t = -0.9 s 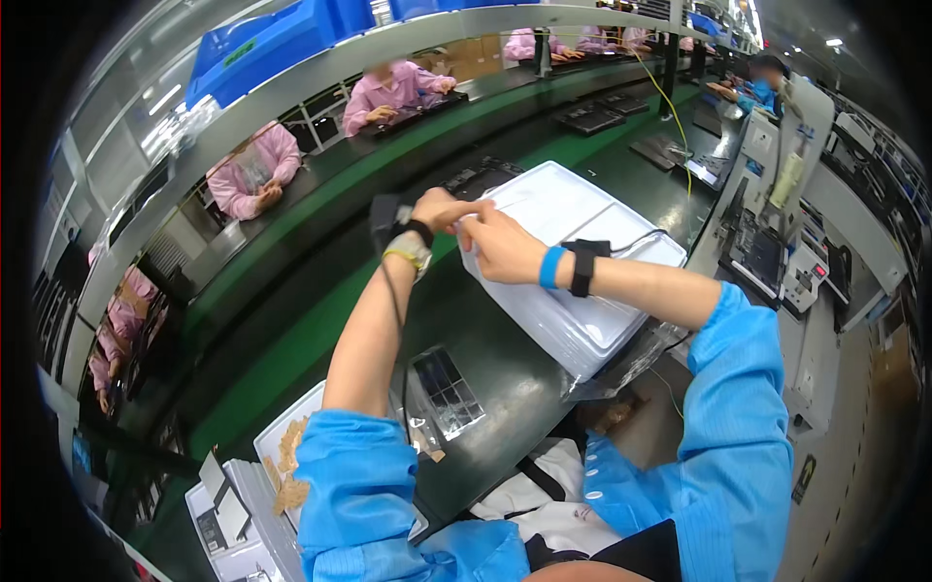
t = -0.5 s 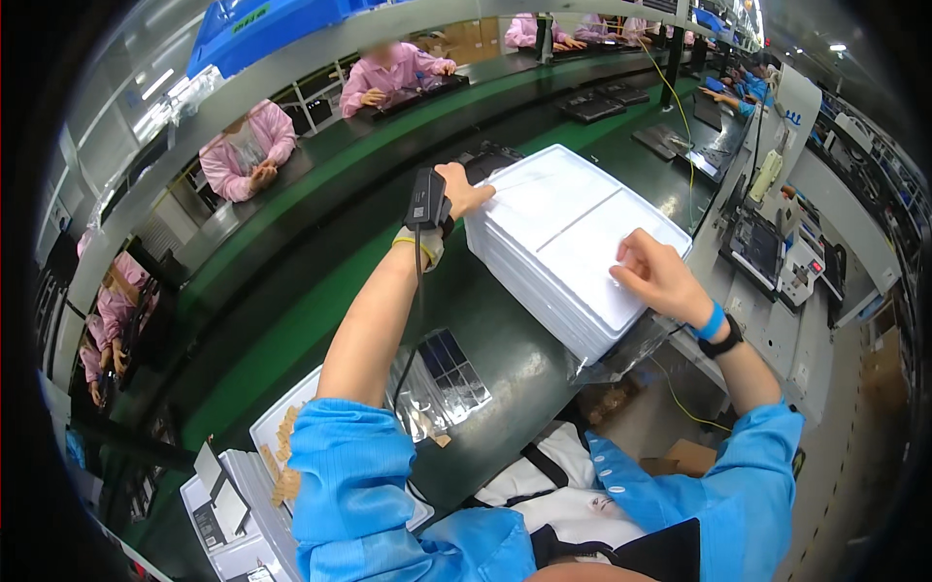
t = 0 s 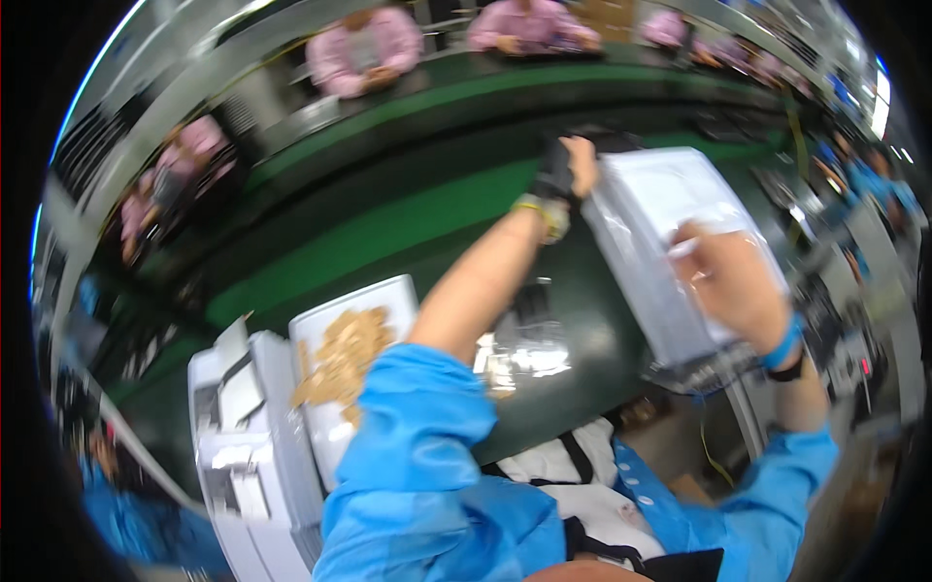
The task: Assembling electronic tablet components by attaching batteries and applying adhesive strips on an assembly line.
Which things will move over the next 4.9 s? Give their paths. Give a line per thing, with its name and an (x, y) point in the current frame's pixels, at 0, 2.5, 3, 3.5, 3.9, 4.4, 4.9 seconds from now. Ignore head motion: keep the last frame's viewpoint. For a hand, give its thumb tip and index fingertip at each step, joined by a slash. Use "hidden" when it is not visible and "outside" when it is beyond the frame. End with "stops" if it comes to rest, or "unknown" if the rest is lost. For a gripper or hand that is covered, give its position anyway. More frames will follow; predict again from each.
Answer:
open tablet with battery and circuit board: hidden outside outside outside (240, 492) (245, 496) (249, 494)
left hand: (563, 165)/(562, 161) (409, 565)/(405, 560) (613, 298)/(609, 292) (419, 465)/(407, 440) (250, 498)/(234, 493) (265, 501)/(237, 483) (268, 500)/(241, 482)
right hand: (663, 263)/(666, 248) (689, 99)/(681, 96) (694, 213)/(679, 198) (748, 397)/(762, 388) (536, 513)/(543, 485) (265, 473)/(236, 457) (271, 469)/(243, 444)

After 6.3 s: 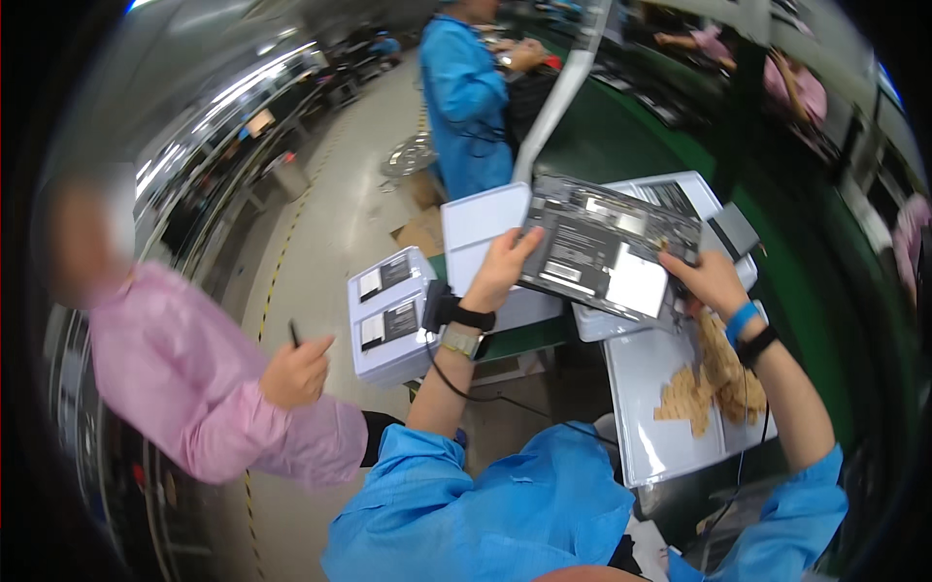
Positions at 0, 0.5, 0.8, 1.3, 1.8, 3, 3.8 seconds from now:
open tablet with battery and circuit board: (609, 250) (616, 249) (637, 250) (634, 267) (674, 291) (693, 301) (661, 296)
left hand: (540, 228)/(544, 237) (528, 280)/(551, 276) (597, 291)/(622, 286) (526, 248)/(544, 244) (674, 284)/(681, 278) (701, 289)/(705, 284) (777, 86)/(778, 79)
right hand: (662, 257)/(687, 286) (660, 246)/(674, 216) (673, 254)/(693, 236) (694, 274)/(702, 260) (734, 289)/(720, 286) (735, 294)/(721, 299) (707, 298)/(702, 300)

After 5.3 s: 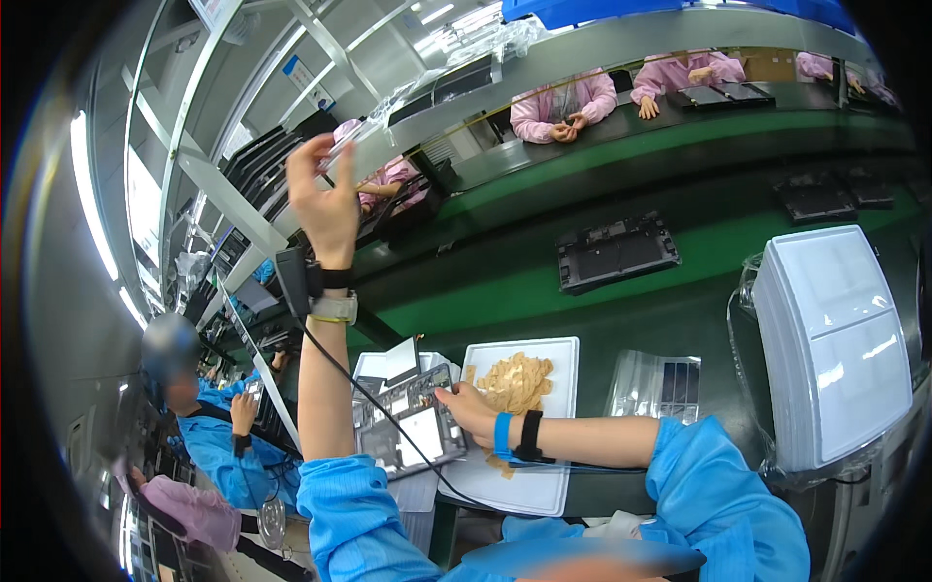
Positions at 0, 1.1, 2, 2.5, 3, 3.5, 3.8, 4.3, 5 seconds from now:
open tablet with battery and circuit board: (408, 422) (394, 414) (394, 414) (394, 414) (394, 414) (409, 413) (420, 413) (428, 429) (438, 436)
clear sheet of black adhesive strips: (677, 390) (677, 390) (595, 388) (618, 408) (653, 387) (621, 422) (621, 422) (621, 422) hidden
black adhesive strip: hidden hidden hidden hidden (676, 264) (585, 310) (444, 346) (417, 404) (417, 409)
left hand: (351, 148)/(331, 143) (615, 435)/(607, 387) (579, 406)/(569, 385) (613, 420)/(586, 383) (670, 380)/(636, 342) (352, 416)/(335, 410) (370, 444)/(345, 434) (399, 434)/(398, 418) (407, 446)/(402, 423)
right hand: (433, 389)/(441, 400) outside/(549, 576) (608, 379)/(613, 345) (620, 386)/(610, 358) (692, 272)/(695, 245) (597, 298)/(590, 266) (460, 345)/(457, 324) (422, 391)/(426, 382) (427, 402)/(430, 390)

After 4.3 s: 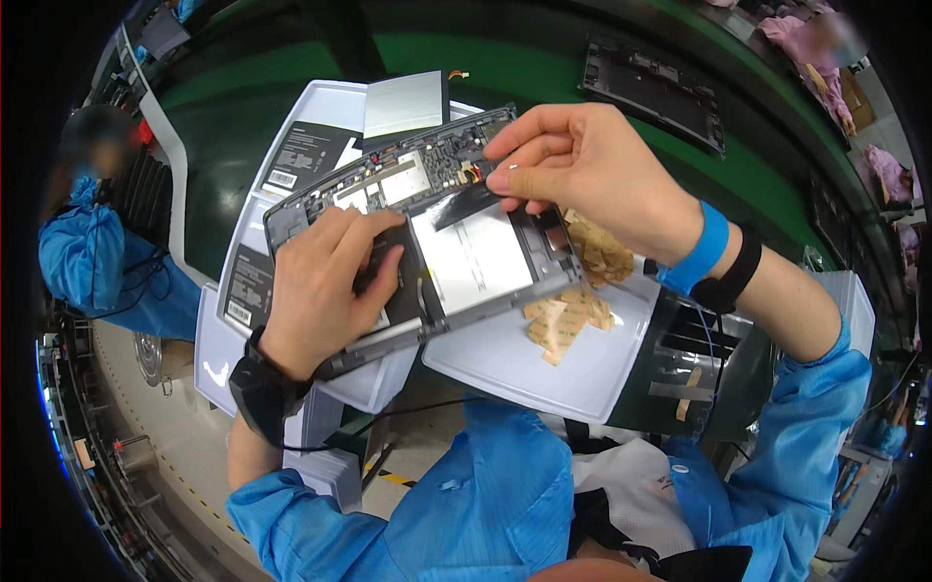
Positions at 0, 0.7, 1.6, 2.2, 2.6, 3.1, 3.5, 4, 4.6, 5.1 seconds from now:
black adhesive strip: (466, 204) (451, 210) (447, 210) (446, 212) (453, 205) (458, 209) stops
left hand: (387, 254)/(399, 220) (394, 276)/(398, 229) (394, 279)/(398, 229) (394, 278)/(396, 229) (396, 276)/(400, 225) (394, 276)/(399, 227) (393, 278)/(396, 227) (391, 276)/(396, 223) (391, 281)/(392, 226) (380, 276)/(424, 220)
right hand: (500, 181)/(498, 162) (484, 202)/(492, 178) (480, 203)/(487, 181) (479, 202)/(488, 182) (489, 188)/(498, 168) (485, 196)/(492, 177) (478, 196)/(487, 180) (478, 199)/(487, 181) (478, 202)/(485, 186) (477, 201)/(490, 180)

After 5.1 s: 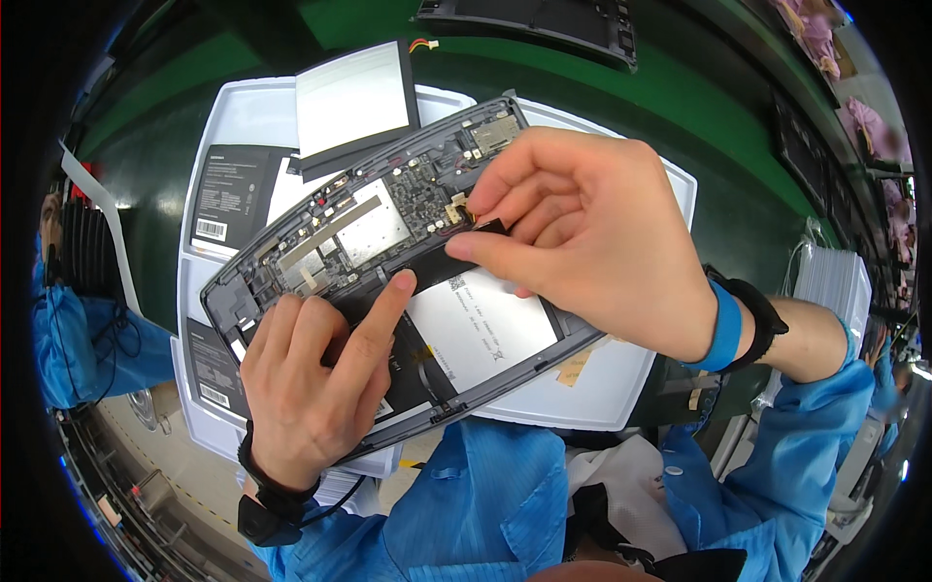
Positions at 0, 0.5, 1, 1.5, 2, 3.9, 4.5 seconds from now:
open tablet with battery and circuit board: (403, 272) (404, 273) (426, 268) (492, 414) (900, 262) (749, 48) (599, 18)
flat silver and black battery: (355, 109) (355, 109) (355, 109) (355, 109) hidden (212, 124) (189, 443)
black adhesive strip: (441, 260) (434, 266) (431, 262) (416, 248) (677, 4) hidden hidden
left hand: (362, 345)/(405, 277) (367, 340)/(400, 280) (364, 335)/(394, 273) (342, 345)/(345, 319) (319, 554)/(305, 546) (167, 166)/(197, 161) (190, 454)/(216, 447)
right hand: (475, 245)/(488, 210) (475, 247)/(496, 207) (476, 214)/(539, 124) (460, 231)/(448, 220) (723, 22)/(694, 16) (753, 49)/(741, 44) outside

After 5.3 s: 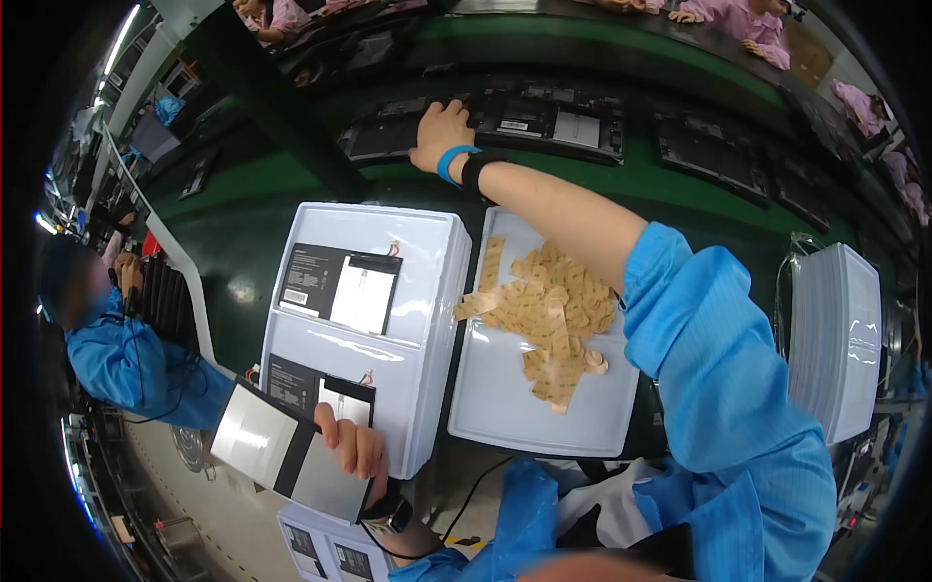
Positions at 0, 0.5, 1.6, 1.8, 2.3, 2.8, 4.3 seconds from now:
flat silver and black battery: (294, 453) (296, 452) (288, 452) (365, 339) (469, 118) (583, 81) (469, 108)
dark tablet chassis: (396, 128) (386, 121) (374, 91) (497, 91) (541, 96) (504, 94) (466, 98)
left hand: (311, 437)/(326, 440) (314, 440)/(328, 441) (301, 435)/(331, 424) (319, 316)/(333, 342) (468, 73)/(462, 77) (506, 117)/(484, 102) (449, 141)/(443, 82)
right hand: (414, 147)/(442, 111) (402, 131)/(438, 109) (430, 93)/(420, 69) (540, 86)/(535, 73) (546, 53)/(540, 48) (601, 69)/(607, 51) (510, 129)/(508, 72)

